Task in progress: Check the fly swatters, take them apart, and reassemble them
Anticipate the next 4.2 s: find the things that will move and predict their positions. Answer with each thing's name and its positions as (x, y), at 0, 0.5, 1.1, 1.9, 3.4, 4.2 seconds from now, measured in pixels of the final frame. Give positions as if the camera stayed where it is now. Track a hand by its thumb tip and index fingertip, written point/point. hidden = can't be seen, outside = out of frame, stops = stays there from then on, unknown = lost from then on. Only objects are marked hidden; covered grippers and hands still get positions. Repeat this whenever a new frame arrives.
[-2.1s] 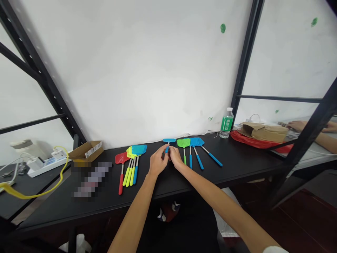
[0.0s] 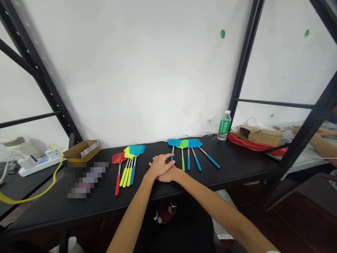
blue fly swatter: (135, 162) (135, 162) (135, 162) (135, 162) (146, 162) (152, 159)
left hand: (173, 161)/(175, 154) (174, 162)/(176, 156) (175, 164)/(177, 157) (173, 163)/(177, 160) (151, 158)/(151, 155) (159, 152)/(158, 151)

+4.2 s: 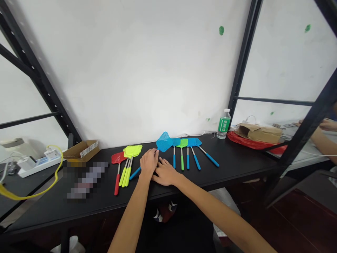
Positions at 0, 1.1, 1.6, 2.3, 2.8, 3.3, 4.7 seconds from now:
blue fly swatter: (151, 158) (155, 155) (157, 155) (158, 151) (165, 149) (169, 147) (168, 146)
left hand: (158, 151)/(157, 151) (161, 151)/(162, 150) (163, 150)/(163, 145) (161, 150)/(161, 141) (165, 151)/(164, 148) (165, 152)/(165, 148) (160, 153)/(159, 152)
right hand: (150, 177)/(149, 168) (151, 177)/(149, 167) (153, 174)/(150, 167) (161, 141)/(157, 147) (169, 137)/(166, 146) (176, 134)/(173, 141) (174, 138)/(173, 146)

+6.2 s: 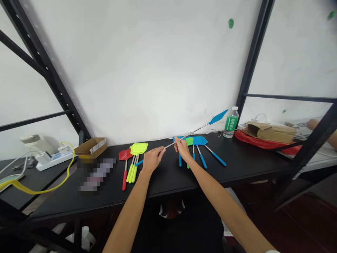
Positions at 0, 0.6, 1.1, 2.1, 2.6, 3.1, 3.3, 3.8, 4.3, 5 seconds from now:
blue fly swatter: (183, 138) (183, 139) (181, 140) (183, 137) (176, 140) (174, 141) (169, 142) (163, 143) (157, 144) (156, 145)
left hand: (164, 150)/(165, 148) (163, 149)/(162, 148) (158, 148)/(158, 147) (154, 144)/(153, 143) (141, 143)/(143, 152) unknown
right hand: (176, 136)/(176, 146) (173, 138)/(173, 148) (181, 136)/(178, 145) (190, 133)/(185, 140) (187, 134)/(184, 141) (189, 135)/(186, 141) (186, 134)/(182, 141) (184, 134)/(180, 142) (180, 134)/(176, 139) (187, 133)/(179, 138)

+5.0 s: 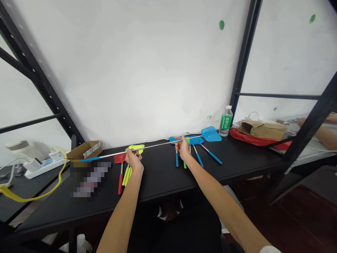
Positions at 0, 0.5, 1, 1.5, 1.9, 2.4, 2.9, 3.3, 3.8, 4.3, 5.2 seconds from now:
blue fly swatter: (152, 146) (151, 149) (149, 148) (144, 149) (142, 148) (140, 148) (150, 150) (154, 149) (167, 145) (170, 145) (172, 144)
left hand: (129, 147)/(134, 151) (130, 149)/(133, 152) (130, 149)/(133, 153) (132, 149)/(134, 154) (130, 150)/(131, 155) (133, 147)/(137, 154) (141, 145)/(144, 154) (131, 149)/(136, 156) (135, 147)/(141, 155) (144, 147)/(146, 156) (150, 147)/(151, 153)
right hand: (183, 133)/(175, 139) (189, 134)/(181, 138) (188, 133)/(180, 137) (180, 135)/(174, 140) (190, 131)/(185, 137) (181, 134)/(179, 137) (190, 133)/(183, 135) (188, 134)/(182, 136) (190, 135)/(184, 137) (188, 135)/(182, 140) (181, 135)/(172, 140)

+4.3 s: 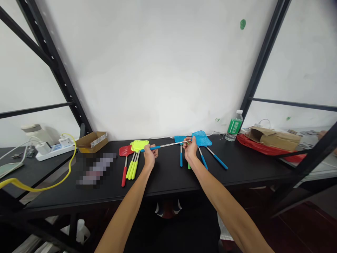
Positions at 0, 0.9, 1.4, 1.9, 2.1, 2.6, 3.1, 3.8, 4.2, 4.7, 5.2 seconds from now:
blue fly swatter: (176, 143) (179, 142) (171, 138) (170, 145) (175, 148) (178, 152) stops
neon yellow fly swatter: (137, 157) (137, 157) (137, 157) (137, 157) (137, 157) (137, 157) (137, 157) (139, 158) (150, 159) (149, 156) (165, 147)
left hand: (150, 143)/(152, 152) (156, 143)/(156, 149) (165, 149)/(165, 146) (164, 153)/(165, 150) (166, 154)/(168, 152) (173, 158)/(175, 159) (176, 162)/(178, 159) (152, 154)/(150, 150) (154, 154)/(156, 150) (152, 151)/(150, 152) (161, 148)/(161, 146)
right hand: (195, 135)/(188, 139) (188, 135)/(179, 139) (168, 145)/(168, 146) (176, 151)/(177, 151) (179, 151)/(178, 151) (180, 152)/(177, 148) (179, 151)/(178, 149) (179, 151)/(177, 149) (178, 150)/(176, 149) (178, 149)/(176, 149) (170, 145)/(170, 147)

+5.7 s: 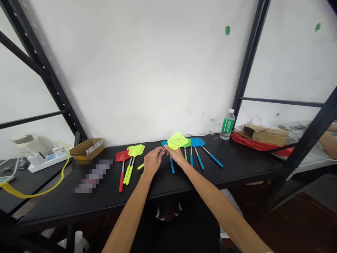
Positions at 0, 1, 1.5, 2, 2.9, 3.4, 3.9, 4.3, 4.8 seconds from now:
neon yellow fly swatter: (164, 152) (165, 151) (167, 145) (170, 142) (172, 144) (173, 144) (173, 143) (174, 144) (180, 142)
left hand: (163, 152)/(163, 149) (164, 151)/(163, 150) (161, 150)/(161, 149) (160, 149)/(160, 148) (164, 151)/(164, 147) (164, 151)/(165, 148) (156, 149)/(158, 147) stops
right hand: (165, 145)/(165, 150) (167, 143)/(167, 148) (171, 138)/(171, 142) (180, 133)/(180, 137) (170, 141)/(169, 148) (173, 138)/(177, 145) (182, 133)/(186, 139) (175, 137)/(178, 145) (177, 137)/(181, 142)

